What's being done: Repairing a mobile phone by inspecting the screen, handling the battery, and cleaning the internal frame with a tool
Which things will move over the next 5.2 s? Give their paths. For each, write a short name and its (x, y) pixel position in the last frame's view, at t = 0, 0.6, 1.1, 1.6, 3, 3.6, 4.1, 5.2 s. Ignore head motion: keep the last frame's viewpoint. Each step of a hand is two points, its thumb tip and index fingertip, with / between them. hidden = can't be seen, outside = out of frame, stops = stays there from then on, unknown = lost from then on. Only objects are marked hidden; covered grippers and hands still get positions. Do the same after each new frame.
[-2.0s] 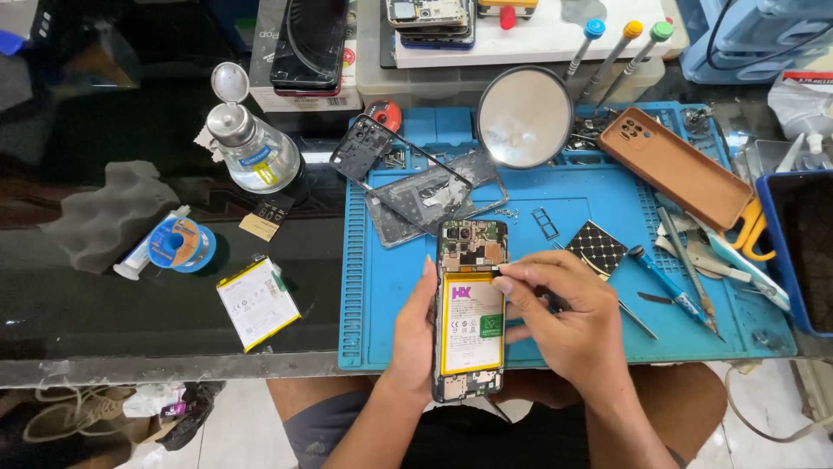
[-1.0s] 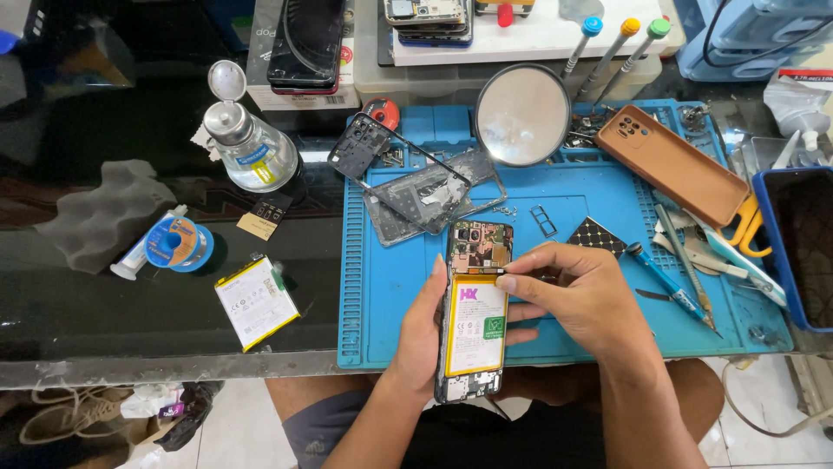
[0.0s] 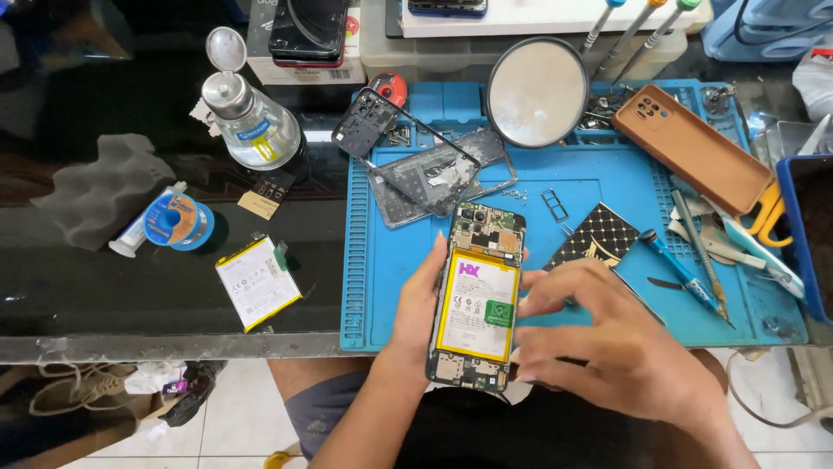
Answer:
opened phone body with yellow-edged battery: (478, 297) (483, 303) (485, 307) (485, 307) (484, 304) (484, 304) (483, 304) (480, 264)
left hand: (443, 234)/(523, 249) (461, 236)/(522, 264) (467, 236)/(525, 260) (468, 237)/(518, 262) (476, 239)/(521, 263) (476, 238)/(527, 256) (474, 239)/(519, 256) (456, 255)/(437, 197)
right hand: (526, 369)/(523, 355) (516, 379)/(508, 385) (508, 366)/(509, 388) (503, 379)/(507, 389) (498, 371)/(518, 386) (496, 370)/(516, 387) (499, 370)/(518, 388) (536, 335)/(539, 281)

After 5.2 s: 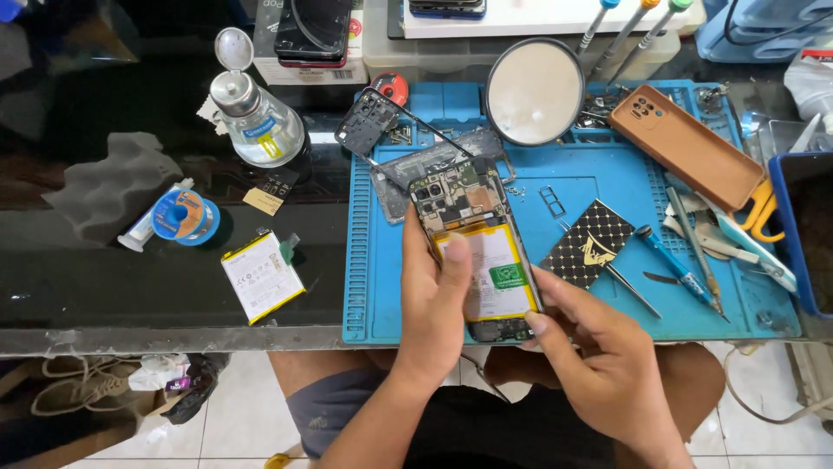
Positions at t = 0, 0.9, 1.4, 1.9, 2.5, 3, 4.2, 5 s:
opened phone body with yellow-edged battery: (479, 254) (458, 272) (454, 274) (458, 276) (460, 274) (462, 273) (460, 274) (457, 264)
left hand: (455, 242)/(437, 190) (474, 279)/(442, 197) (473, 280)/(440, 197) (476, 282)/(441, 195) (479, 281)/(440, 194) (480, 281)/(438, 194) (479, 274)/(447, 199) (481, 265)/(440, 210)
right hand: (534, 324)/(537, 272) (510, 350)/(499, 334) (511, 349)/(497, 337) (513, 348)/(501, 337) (518, 347)/(509, 336) (521, 344)/(513, 333) (519, 333)/(504, 301) (499, 354)/(515, 302)

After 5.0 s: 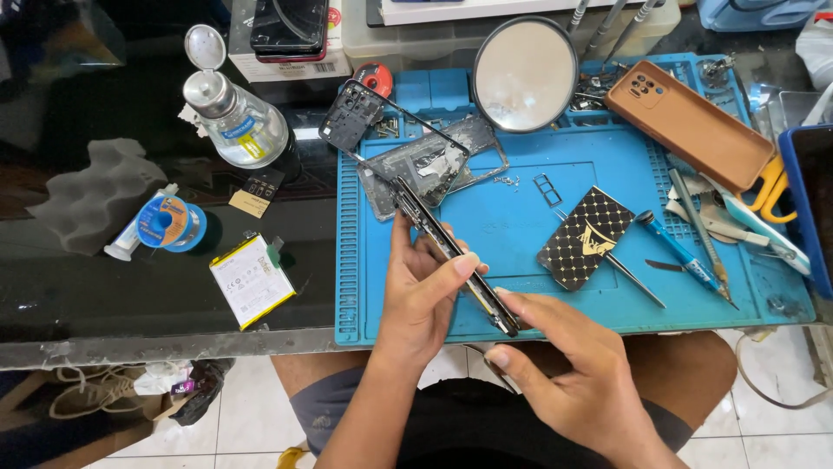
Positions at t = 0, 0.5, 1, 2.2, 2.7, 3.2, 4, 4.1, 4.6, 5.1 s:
opened phone body with yellow-edged battery: (446, 261) (445, 259) (443, 258) (458, 275) (442, 300) (348, 301) (309, 256) (309, 257) (320, 261) (327, 263)
copper-backed phone screen panel: (461, 254) (460, 256) (459, 255) (481, 239) (576, 225) (597, 214) (591, 229) stops
left hand: (471, 260)/(429, 204) (472, 262)/(425, 207) (464, 257)/(421, 206) (477, 274)/(444, 194) (432, 297)/(456, 218) (337, 295)/(375, 230) (343, 242)/(241, 181) (350, 242)/(245, 179) (358, 256)/(270, 198) (360, 255)/(281, 205)
right hand: (493, 352)/(508, 298) (504, 323)/(516, 292) (498, 324)/(515, 296) (525, 289)/(521, 247) (610, 263)/(600, 231) (619, 255)/(619, 223) (615, 266)/(610, 239) stops

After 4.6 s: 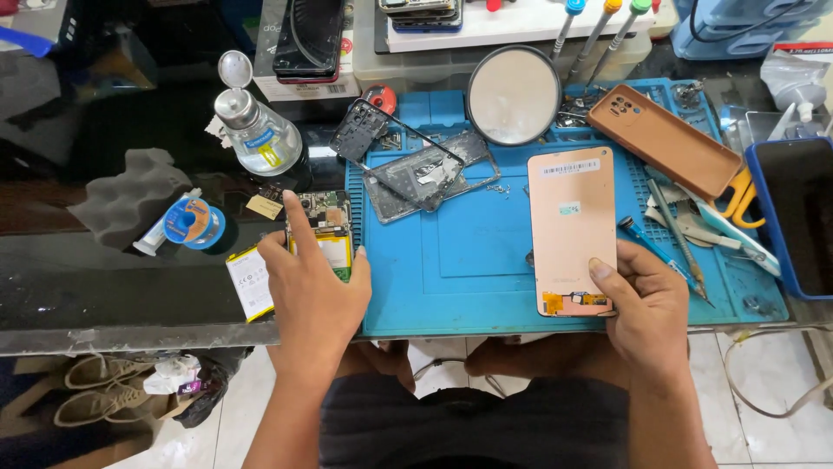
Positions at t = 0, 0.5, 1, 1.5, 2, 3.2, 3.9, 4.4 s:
opened phone body with yellow-edged battery: (325, 254) (331, 257) (341, 261) (345, 262) (336, 266) stops
copper-backed phone screen panel: (573, 232) (572, 233) (567, 236) (559, 239) (488, 274) (446, 247) (469, 242) (485, 237)
left hand: (359, 252)/(283, 197) (361, 252)/(293, 204) (372, 259)/(299, 209) (379, 260)/(314, 216) (472, 249)/(481, 235) (386, 214)/(414, 167) (450, 244)/(439, 200) (480, 269)/(474, 208)
right hand: (596, 266)/(594, 237) (595, 268)/(591, 239) (593, 271)/(589, 242) (587, 274)/(584, 250) (529, 311)/(513, 290) (475, 388)/(470, 331) (487, 379)/(485, 286) (499, 369)/(492, 264)

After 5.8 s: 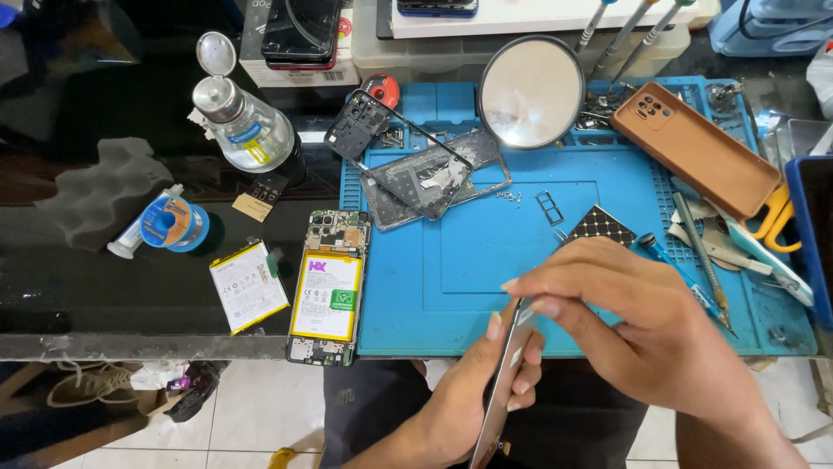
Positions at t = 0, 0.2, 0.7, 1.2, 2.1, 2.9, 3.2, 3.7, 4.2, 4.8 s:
copper-backed phone screen panel: (505, 378) (503, 386) (504, 390) (504, 390) (499, 402) (495, 402) (496, 405) (491, 393) (504, 401) (497, 395)
left hand: (493, 315)/(539, 356) (498, 318)/(538, 362) (501, 320)/(559, 336) (500, 321)/(558, 305) (510, 320)/(528, 394) (508, 330)/(548, 316) (514, 330)/(553, 318) (469, 334)/(562, 315) (461, 360)/(543, 321) (481, 366)/(545, 323)
right hand: (539, 303)/(514, 285) (547, 335)/(528, 306) (558, 335)/(545, 306) (581, 283)/(580, 273) (550, 347)/(537, 330) (565, 347)/(546, 323) (571, 353)/(554, 326) (600, 302)/(598, 300) (598, 337)/(584, 330) (565, 337)/(550, 336)

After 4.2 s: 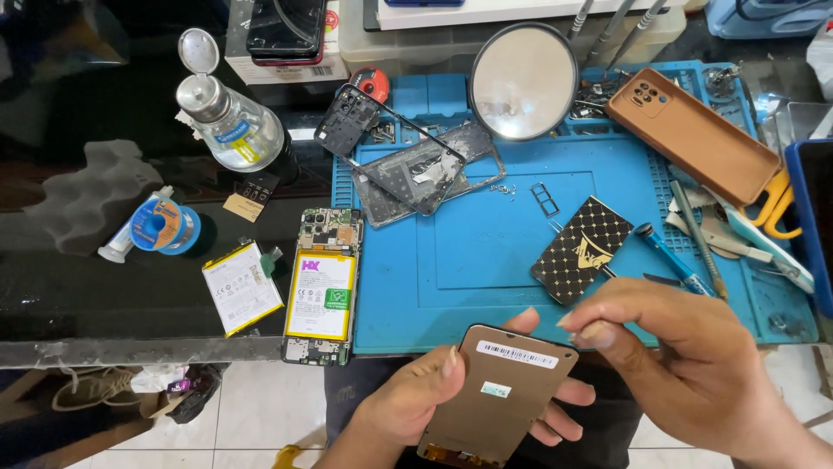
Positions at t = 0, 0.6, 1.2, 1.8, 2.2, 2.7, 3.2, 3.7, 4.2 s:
copper-backed phone screen panel: (498, 397) (491, 392) (461, 341) (435, 300) (483, 337) (431, 292) (453, 306) (484, 310) (436, 274)
left hand: (454, 357)/(538, 315) (474, 363)/(540, 317) (428, 296)/(461, 236) (397, 259)/(420, 206) (460, 299)/(480, 282) (394, 257)/(408, 201) (419, 265)/(439, 213) (447, 259)/(489, 215) (346, 236)/(432, 182)
right hand: (593, 331)/(579, 324) (558, 332)/(543, 331) (574, 354)/(554, 276) (542, 436)/(502, 346) (551, 353)/(521, 265) (550, 398)/(501, 328) (551, 385)/(506, 310) (578, 358)/(537, 272) (553, 457)/(522, 364)

